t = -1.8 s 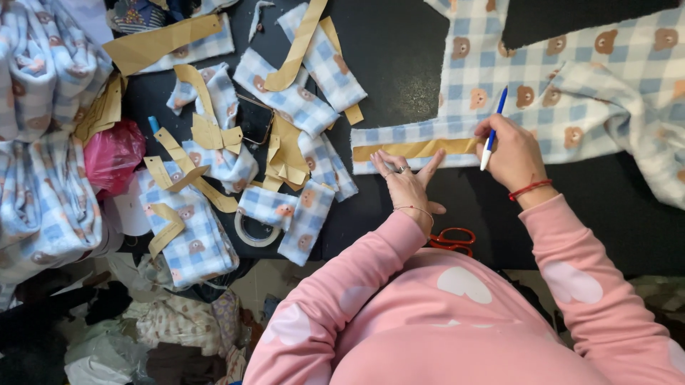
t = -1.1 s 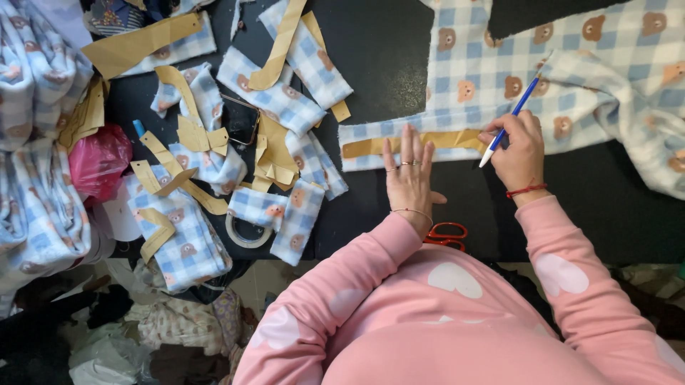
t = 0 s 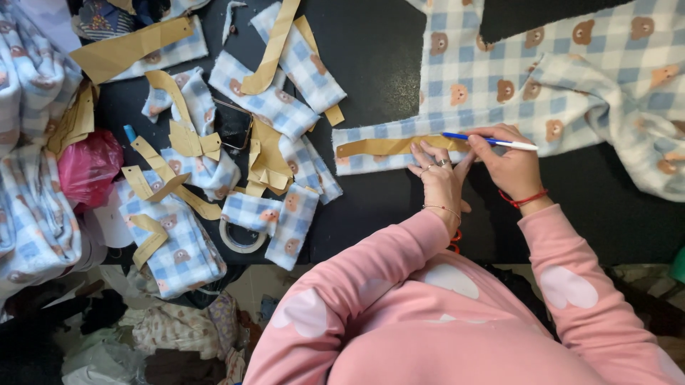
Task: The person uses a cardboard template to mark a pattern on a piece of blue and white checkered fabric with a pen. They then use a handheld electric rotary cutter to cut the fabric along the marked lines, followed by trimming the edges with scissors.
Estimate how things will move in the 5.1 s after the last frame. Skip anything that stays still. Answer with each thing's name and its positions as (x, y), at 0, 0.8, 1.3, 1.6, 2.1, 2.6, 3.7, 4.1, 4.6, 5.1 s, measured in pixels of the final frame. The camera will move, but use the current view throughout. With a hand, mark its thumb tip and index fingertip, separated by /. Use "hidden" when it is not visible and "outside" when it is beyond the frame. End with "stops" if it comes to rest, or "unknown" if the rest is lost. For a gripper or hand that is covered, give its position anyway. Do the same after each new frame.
blue and white pen: (489, 141) (522, 154) (500, 144) (526, 154) (491, 108) (499, 103) (449, 150) stops
left hand: (466, 207)/(472, 142) (466, 209)/(476, 142) (468, 210)/(477, 147) (467, 212)/(479, 150) (466, 210)/(472, 154) (431, 182)/(420, 134) (346, 142)/(335, 135) stops
right hand: (474, 140)/(474, 134) (500, 147)/(496, 139) (475, 146)/(474, 143) (495, 150)/(497, 147) (485, 105)/(470, 112) (482, 102)/(470, 109) (422, 157)/(410, 148) stops

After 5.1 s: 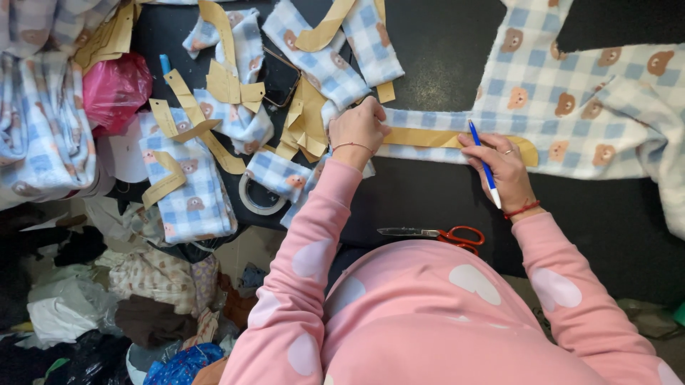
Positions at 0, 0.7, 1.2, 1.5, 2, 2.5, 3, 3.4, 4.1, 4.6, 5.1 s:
blue and white pen: (485, 164) (484, 166) (487, 169) (513, 161) (402, 158) (477, 173) (616, 256) (535, 191) stops
long curved cardboard template: (452, 139) (450, 140) (445, 145) (447, 143) (489, 152) (453, 147) (468, 156) (453, 15) (362, 30) stops
green electric rotary cutter: hidden hidden hidden hidden hidden hidden hidden hidden (667, 346) (540, 266) (538, 233)
left hand: (386, 130)/(378, 119) (385, 127)/(378, 117) (410, 136)/(435, 145) (402, 143)/(443, 148) (415, 137)/(418, 132) (415, 141)/(456, 151) (428, 139)/(452, 134) (416, 44)/(405, 42) (471, 171)/(492, 159) (487, 189)/(503, 157) (487, 196)/(506, 161)
right hand: (466, 158)/(464, 148) (466, 160)/(464, 149) (475, 155)/(469, 147) (508, 140)/(489, 143) (407, 157)/(406, 147) (479, 158)/(480, 150) (587, 217)/(583, 233) (682, 271)/(683, 278) (668, 342)/(661, 334) (525, 265)/(535, 253) (520, 229)/(525, 227)

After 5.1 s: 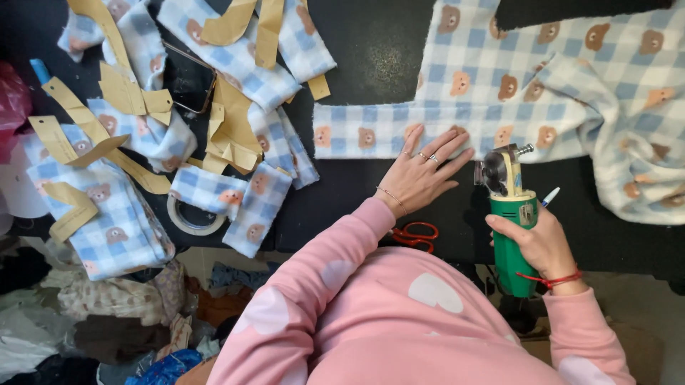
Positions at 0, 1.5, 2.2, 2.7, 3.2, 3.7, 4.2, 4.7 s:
green electric rotary cutter: (513, 219) (525, 206) (538, 177) (543, 160) (538, 139) (535, 128) (531, 119) (533, 111)
large blue checkered bear-print fabric: (522, 92) (522, 92) (514, 87) (511, 83) (506, 83) (501, 82) (498, 80) (495, 80)
right hand: (493, 218)/(498, 213) (503, 209)/(514, 194) (514, 189)/(524, 162) (523, 180)/(539, 126) (526, 166)/(530, 125) (532, 161)/(533, 123) (532, 154)/(531, 112) (540, 147)/(535, 105)

